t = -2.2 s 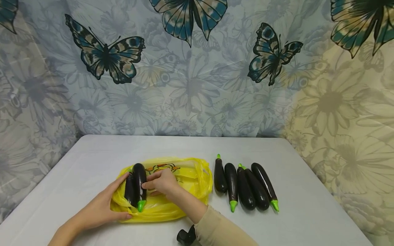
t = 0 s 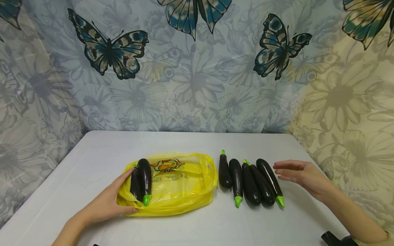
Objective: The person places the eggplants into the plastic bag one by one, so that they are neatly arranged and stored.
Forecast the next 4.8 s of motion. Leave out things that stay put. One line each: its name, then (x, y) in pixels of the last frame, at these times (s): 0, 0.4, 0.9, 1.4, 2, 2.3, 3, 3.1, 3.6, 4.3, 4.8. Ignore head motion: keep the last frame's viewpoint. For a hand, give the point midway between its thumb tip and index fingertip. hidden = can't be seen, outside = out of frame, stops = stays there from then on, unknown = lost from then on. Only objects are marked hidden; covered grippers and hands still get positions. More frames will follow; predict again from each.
dark purple eggplant with green stem: (270, 180) (270, 180) (270, 180) (270, 180) (269, 181) (271, 182) (276, 180) (278, 180) (278, 179) (280, 177) (282, 173)
right hand: (284, 169) (284, 166) (280, 166) (273, 168) (274, 170) (274, 170) (280, 168) (280, 168) (282, 168) (284, 165) (293, 161)

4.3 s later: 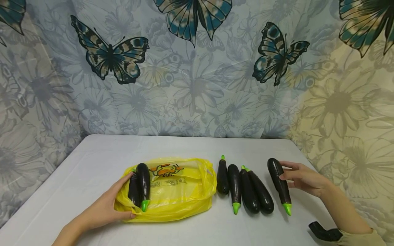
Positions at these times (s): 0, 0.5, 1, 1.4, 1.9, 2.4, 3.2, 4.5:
dark purple eggplant with green stem: (280, 182) (281, 178) (277, 170) (268, 168) (255, 171) (217, 171) (174, 177) (159, 186)
right hand: (283, 170) (292, 166) (293, 166) (284, 169) (272, 172) (231, 170) (185, 180) (164, 185)

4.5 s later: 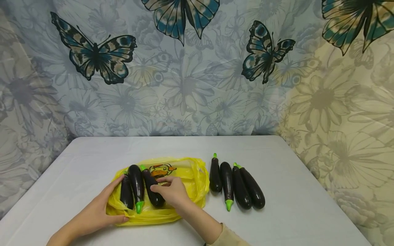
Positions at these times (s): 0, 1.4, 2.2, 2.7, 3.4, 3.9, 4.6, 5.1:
dark purple eggplant with green stem: (152, 187) (147, 192) stops

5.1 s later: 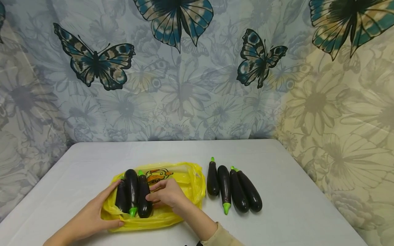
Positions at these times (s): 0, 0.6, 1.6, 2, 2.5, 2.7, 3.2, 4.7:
right hand: (152, 196) (153, 194) (154, 192) (154, 192) (159, 184) (175, 175) (235, 163) (257, 190)

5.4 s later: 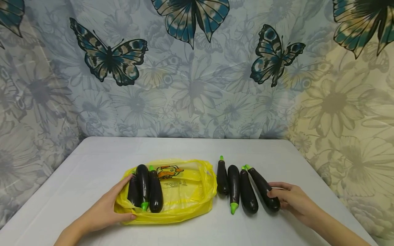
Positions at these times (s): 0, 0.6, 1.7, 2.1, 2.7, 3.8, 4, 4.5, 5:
dark purple eggplant with green stem: (263, 189) (267, 184) (272, 178) (272, 174) (261, 164) (238, 159) (234, 159) (223, 156) (202, 158)
right hand: (273, 191) (276, 188) (283, 180) (283, 174) (274, 164) (252, 153) (248, 153) (236, 149) (213, 149)

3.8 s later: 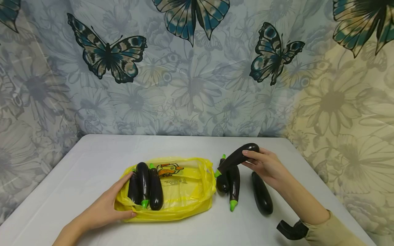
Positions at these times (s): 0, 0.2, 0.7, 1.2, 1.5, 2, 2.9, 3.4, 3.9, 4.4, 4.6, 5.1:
dark purple eggplant with green stem: (238, 157) (234, 157) (223, 154) (202, 156) (190, 167) (178, 175) (170, 176) (168, 178) (167, 179) (167, 181) stops
right hand: (251, 152) (247, 151) (235, 147) (213, 148) (199, 155) (184, 163) (176, 161) (174, 163) (173, 163) (174, 164) (174, 166) (173, 169)

